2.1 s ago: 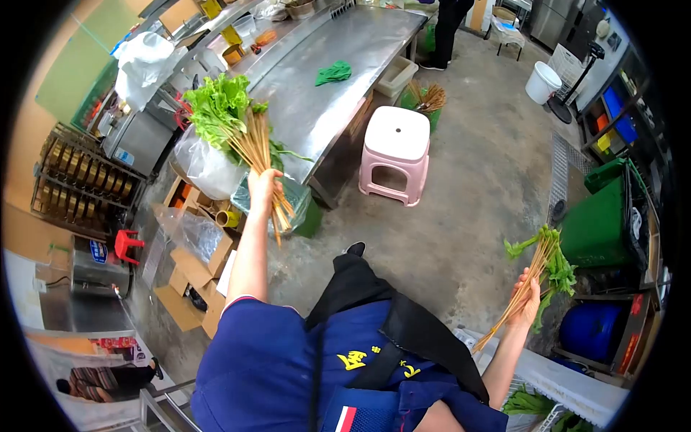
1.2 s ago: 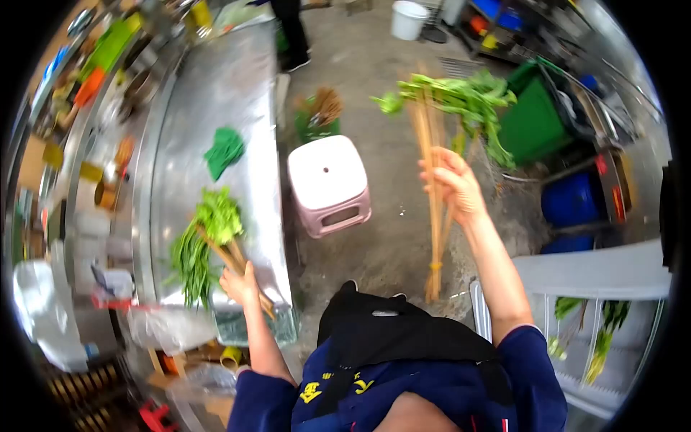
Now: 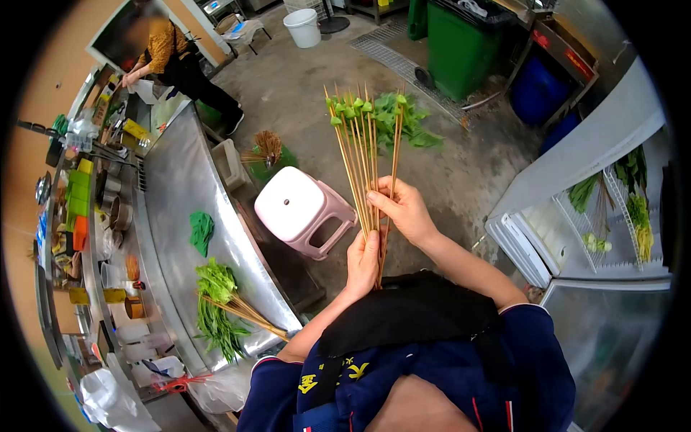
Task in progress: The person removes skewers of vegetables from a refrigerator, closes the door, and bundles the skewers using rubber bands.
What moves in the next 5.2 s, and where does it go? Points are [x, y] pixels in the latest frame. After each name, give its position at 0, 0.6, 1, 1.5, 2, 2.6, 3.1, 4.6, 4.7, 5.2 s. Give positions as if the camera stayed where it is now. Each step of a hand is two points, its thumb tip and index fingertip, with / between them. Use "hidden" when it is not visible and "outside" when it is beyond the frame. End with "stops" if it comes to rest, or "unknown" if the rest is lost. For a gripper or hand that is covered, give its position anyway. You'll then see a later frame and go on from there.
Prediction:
large bunch of leafy green skewers: [367, 162] [378, 161] [370, 164] [355, 159] [331, 167] [293, 164] [247, 207] [241, 207] [235, 202] [209, 215]
small bunch of leafy green skewers: hidden hidden hidden [296, 169] [271, 196] [190, 245] [171, 276] [195, 252] [198, 249] [193, 246]
yellow rubber band: hidden hidden hidden hidden hidden [288, 292] [259, 292] [281, 284] [275, 287] [267, 287]
left hand: [373, 232]/[384, 228] [374, 232]/[379, 244] [373, 240]/[375, 241] [347, 243]/[358, 245] [322, 263]/[343, 272] [232, 267]/[250, 275] [199, 280]/[213, 283] [221, 258]/[229, 259] stops
right hand: [372, 193]/[369, 193] [391, 198]/[383, 198] [380, 203]/[378, 202] [355, 213]/[352, 207] [350, 230]/[341, 242] [311, 192]/[310, 207] [272, 271]/[275, 255] [286, 283]/[282, 267] [281, 282]/[279, 266] [274, 279]/[271, 271]

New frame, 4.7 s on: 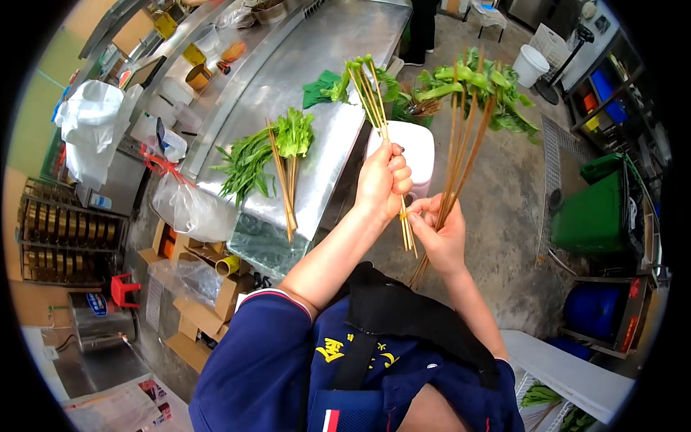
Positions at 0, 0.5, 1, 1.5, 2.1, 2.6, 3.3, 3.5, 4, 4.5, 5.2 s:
large bunch of leafy green skewers: [466, 132] [431, 106] [424, 129] [436, 148] [456, 156] [492, 237] [532, 415] [540, 425] [562, 418] outside outside
small bunch of leafy green skewers: [374, 108] [369, 100] [310, 86] [204, 91] [248, 127] [251, 145] [251, 145] [251, 145] hidden hidden hidden
yellow rubber band: [404, 215] [395, 206] [383, 208] [409, 231] [415, 219] [436, 286] outside outside outside outside outside
left hand: [384, 140]/[394, 150] [380, 133]/[389, 146] [328, 108]/[332, 113] [220, 121]/[226, 127] [255, 154]/[251, 161] [351, 222]/[354, 216] [534, 409]/[518, 420] [532, 425]/outside outside outside outside
right hand: [414, 218]/[430, 207] [408, 208]/[418, 201] [409, 234]/[417, 226] [427, 233]/[433, 223] [433, 221]/[441, 211] [451, 297]/[460, 288] outside outside outside outside outside

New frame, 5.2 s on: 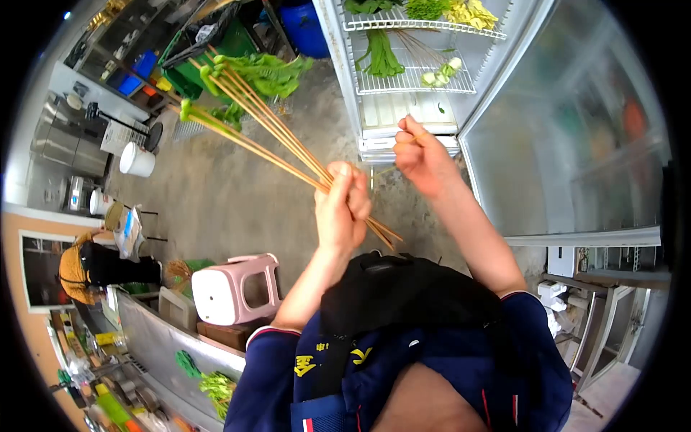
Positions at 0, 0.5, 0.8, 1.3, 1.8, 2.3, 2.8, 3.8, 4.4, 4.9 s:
large bunch of leafy green skewers: [265, 119] [243, 141] [251, 144] [240, 150] [243, 134] [257, 101] [267, 92] [221, 88] [246, 102] [403, 53]
yellow rubber band: [391, 162] [357, 208] [368, 188] [346, 201] [366, 213] [382, 193] [387, 146] [347, 194] [325, 215] hidden
left hand: [341, 168]/[350, 173] [272, 151]/[293, 172] [279, 161]/[299, 180] [265, 160]/[283, 178] [285, 147]/[302, 166] [299, 126]/[318, 147] [300, 112]/[318, 129] [269, 113]/[288, 134] [273, 133]/[283, 155] [329, 159]/[336, 163]
right hand: [405, 130]/[402, 134] [370, 236]/[360, 183] [390, 133]/[373, 122] [356, 194]/[342, 167] [381, 237]/[368, 194] [402, 214]/[387, 196] [392, 112]/[371, 94] [363, 217]/[363, 193] [356, 150]/[345, 133] [349, 98]/[344, 90]

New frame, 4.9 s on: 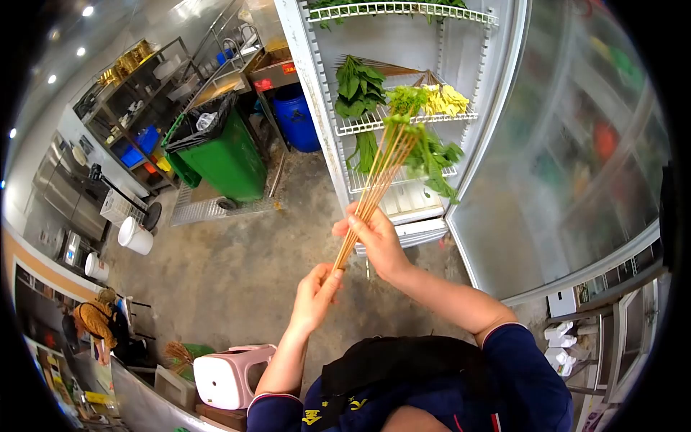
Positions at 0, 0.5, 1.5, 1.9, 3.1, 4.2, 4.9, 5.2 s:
large bunch of leafy green skewers: [391, 164] [392, 53] outside outside hidden hidden hidden hidden
glass refrigerator door: [561, 162] [561, 162] [561, 162] [570, 183] [553, 204] [436, 129] [551, 197] [546, 181]
left hand: [338, 270]/[343, 272] [286, 144]/[287, 139] outside [369, 3]/outside [388, 302]/[385, 301] [338, 355]/[338, 359] [338, 329]/[338, 333] [330, 327]/[328, 331]
right hand: [352, 220]/[347, 211] [424, 209]/[418, 201] [488, 274]/[485, 278] [580, 297]/[577, 291] [500, 301]/[504, 298] [377, 233]/[382, 225] [529, 296]/[522, 291] [518, 318]/[512, 318]

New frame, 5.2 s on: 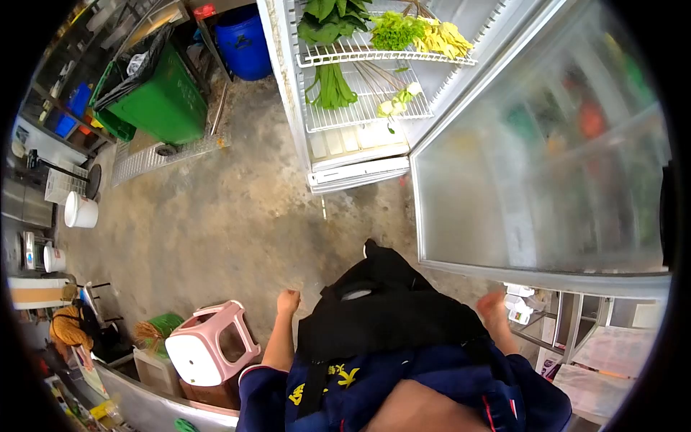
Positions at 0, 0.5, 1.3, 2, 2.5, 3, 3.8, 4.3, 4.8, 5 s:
banded bunch of cabbage roll skewers: [397, 99] [397, 99] [418, 112] [342, 173] [338, 149] [383, 153] [401, 171] [400, 184] [396, 128] [388, 99]
loose bunch of cabbage roll skewers: hidden hidden hidden hidden [314, 201] [301, 202] [314, 210] [320, 202] [299, 234] [306, 237]
left hand: [298, 294]/[297, 297] [317, 278]/[317, 283] [352, 219]/[349, 219] [348, 239]/[347, 246] [330, 251]/[334, 254] [318, 254]/[325, 251] [323, 265]/[330, 265] [331, 265]/[334, 266] [327, 280]/[330, 280] [337, 277]/[340, 277]
right hand: [497, 286]/[490, 285] [376, 88]/[382, 75] [398, 112]/[383, 105] [346, 218]/[342, 216] [346, 203]/[339, 202] [388, 115]/[381, 114] [407, 144]/[404, 145] [416, 154]/[410, 156] [391, 83]/[390, 93] [388, 54]/[384, 62]

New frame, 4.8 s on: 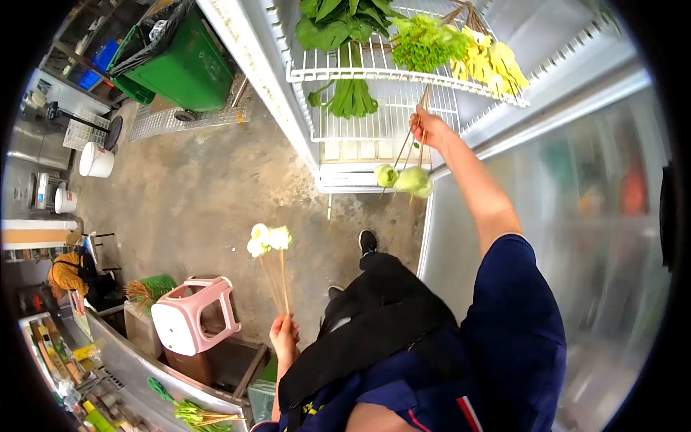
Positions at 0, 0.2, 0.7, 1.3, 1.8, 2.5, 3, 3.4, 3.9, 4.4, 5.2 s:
banded bunch of cabbage roll skewers: [410, 160] [411, 122] [409, 125] [421, 136] [322, 235] [302, 282] [316, 258] [409, 146] [401, 118] stops
loose bunch of cabbage roll skewers: [272, 262] [281, 264] [299, 248] [295, 237] [268, 232] [249, 282] [241, 272] [265, 271] [276, 256] [220, 289] [217, 374]
left hand: [288, 316]/[292, 316] [300, 314]/[303, 314] [314, 302]/[319, 303] [309, 287]/[315, 294] [294, 276]/[300, 279] [277, 300]/[280, 303] [263, 282]/[263, 288] [280, 295]/[284, 296] [297, 281]/[304, 280] [256, 323]/[269, 320] [247, 388]/[254, 391]
right hand: [416, 105]/[412, 117] [421, 66]/[415, 74] [421, 70]/[421, 76] [406, 83]/[406, 85] [305, 252]/[307, 246] [287, 318]/[272, 321] [290, 287]/[277, 286] [405, 95]/[399, 99] [426, 70]/[423, 72] [251, 293]/[253, 295] [350, 316]/[351, 319]

